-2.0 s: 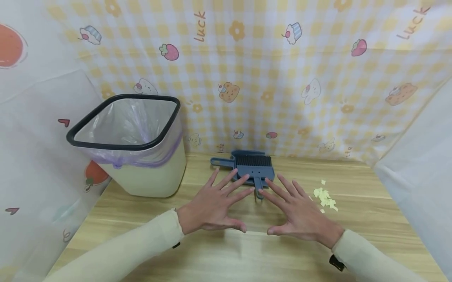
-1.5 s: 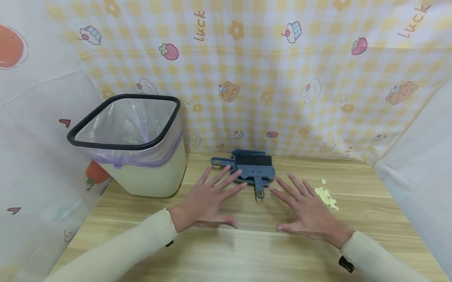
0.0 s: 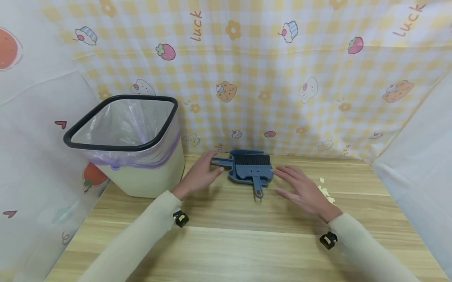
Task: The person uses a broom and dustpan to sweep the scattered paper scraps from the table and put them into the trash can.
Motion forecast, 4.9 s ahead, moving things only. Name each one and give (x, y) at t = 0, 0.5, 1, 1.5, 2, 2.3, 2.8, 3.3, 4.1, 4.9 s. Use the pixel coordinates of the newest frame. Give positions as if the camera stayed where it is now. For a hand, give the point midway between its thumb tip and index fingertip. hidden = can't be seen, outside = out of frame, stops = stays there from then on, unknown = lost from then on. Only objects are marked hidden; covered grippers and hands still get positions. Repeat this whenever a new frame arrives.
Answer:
blue plastic dustpan: (248, 167) (248, 167) (247, 166) (247, 165) (247, 166) (246, 166) (246, 167) (248, 171) (251, 186) (252, 201)
blue hand brush with black bristles: (253, 168) (253, 168) (253, 167) (252, 167) (252, 167) (252, 167) (252, 168) (253, 172) (256, 189) (256, 202)
left hand: (218, 160) (206, 156) (215, 158) (223, 162) (226, 163) (225, 164) (224, 165) (225, 168) (225, 186) (225, 199)
right hand: (273, 181) (258, 184) (254, 187) (254, 187) (253, 188) (252, 189) (253, 190) (254, 196) (257, 218) (258, 234)

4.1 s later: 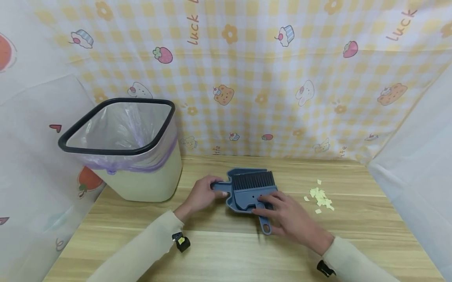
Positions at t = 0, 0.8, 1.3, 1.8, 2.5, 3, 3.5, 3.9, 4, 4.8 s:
blue plastic dustpan: (249, 190) (250, 204) (249, 205) stops
blue hand brush with black bristles: (254, 192) (254, 206) (255, 207) (255, 208) (255, 207) (254, 200) (253, 193) (276, 188) (283, 190) (289, 196)
left hand: (223, 189) (223, 203) (223, 205) (224, 206) (228, 204) stops
right hand: (255, 222) (257, 237) (257, 239) (257, 239) (256, 231) (260, 216) (261, 203) (273, 182) (281, 177) (287, 184)

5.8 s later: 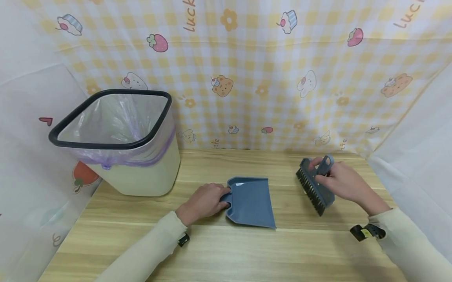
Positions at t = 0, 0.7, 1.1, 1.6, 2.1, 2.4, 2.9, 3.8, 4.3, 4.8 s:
blue hand brush with black bristles: (315, 186) (325, 187) (314, 189) (316, 188) (321, 198) (314, 199) (302, 195) (277, 194) (264, 190) (253, 184)
pale yellow paper scraps: hidden (315, 195) (308, 198) (295, 198) (295, 198) (295, 198) (290, 196) (270, 201) (248, 197) (241, 200)
right hand: (311, 173) (317, 176) (306, 180) (310, 178) (316, 185) (310, 186) (297, 182) (275, 188) (262, 182) (256, 178)

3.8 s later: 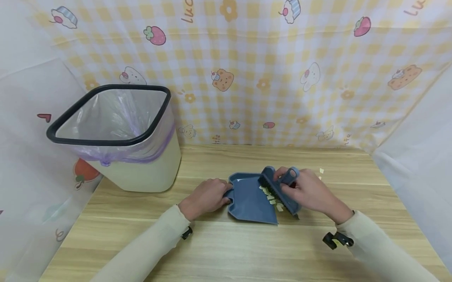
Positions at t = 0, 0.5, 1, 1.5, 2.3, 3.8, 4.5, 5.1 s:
blue plastic dustpan: (251, 197) (251, 197) (251, 199) (252, 198) (252, 198) (252, 189) (252, 186) (252, 183)
blue hand brush with black bristles: (279, 190) (265, 186) (254, 181) (269, 180) (306, 187) (303, 190) stops
pale yellow paper scraps: (271, 197) (249, 193) (242, 196) (243, 194) (243, 194) (242, 185) (242, 182) (241, 180)
left hand: (228, 196) (228, 197) (228, 196) (228, 196) (229, 195) (226, 185) (226, 183) (224, 182)
right hand: (277, 184) (263, 178) (257, 174) (273, 170) (306, 171) (302, 174) stops

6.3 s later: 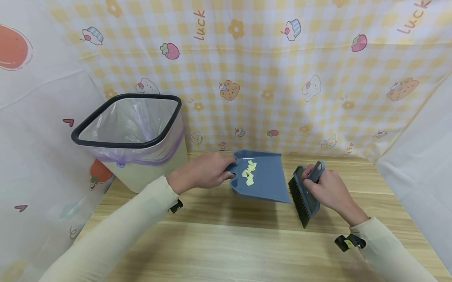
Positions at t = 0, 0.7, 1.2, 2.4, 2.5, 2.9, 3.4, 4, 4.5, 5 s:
blue plastic dustpan: (260, 175) (261, 164) (256, 161) (239, 146) (238, 145) (236, 136) (228, 131) (209, 121) (191, 115) (173, 112)
pale yellow paper scraps: (249, 172) (249, 163) (244, 159) (228, 147) (227, 145) (223, 137) (215, 132) (198, 122) (181, 118) (164, 115)
left hand: (231, 173) (230, 163) (225, 160) (205, 150) (205, 149) (202, 139) (195, 129) (176, 122) (157, 116) (136, 115)

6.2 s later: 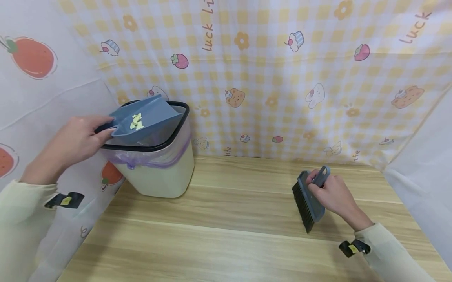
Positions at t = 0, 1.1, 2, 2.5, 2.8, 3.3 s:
blue plastic dustpan: (143, 118) (128, 113) (130, 112) (137, 116) (135, 114) (130, 116)
pale yellow paper scraps: (137, 121) (117, 117) (125, 135) hidden hidden hidden
left hand: (109, 124) (91, 126) (93, 116) (106, 109) (101, 107) (94, 114)

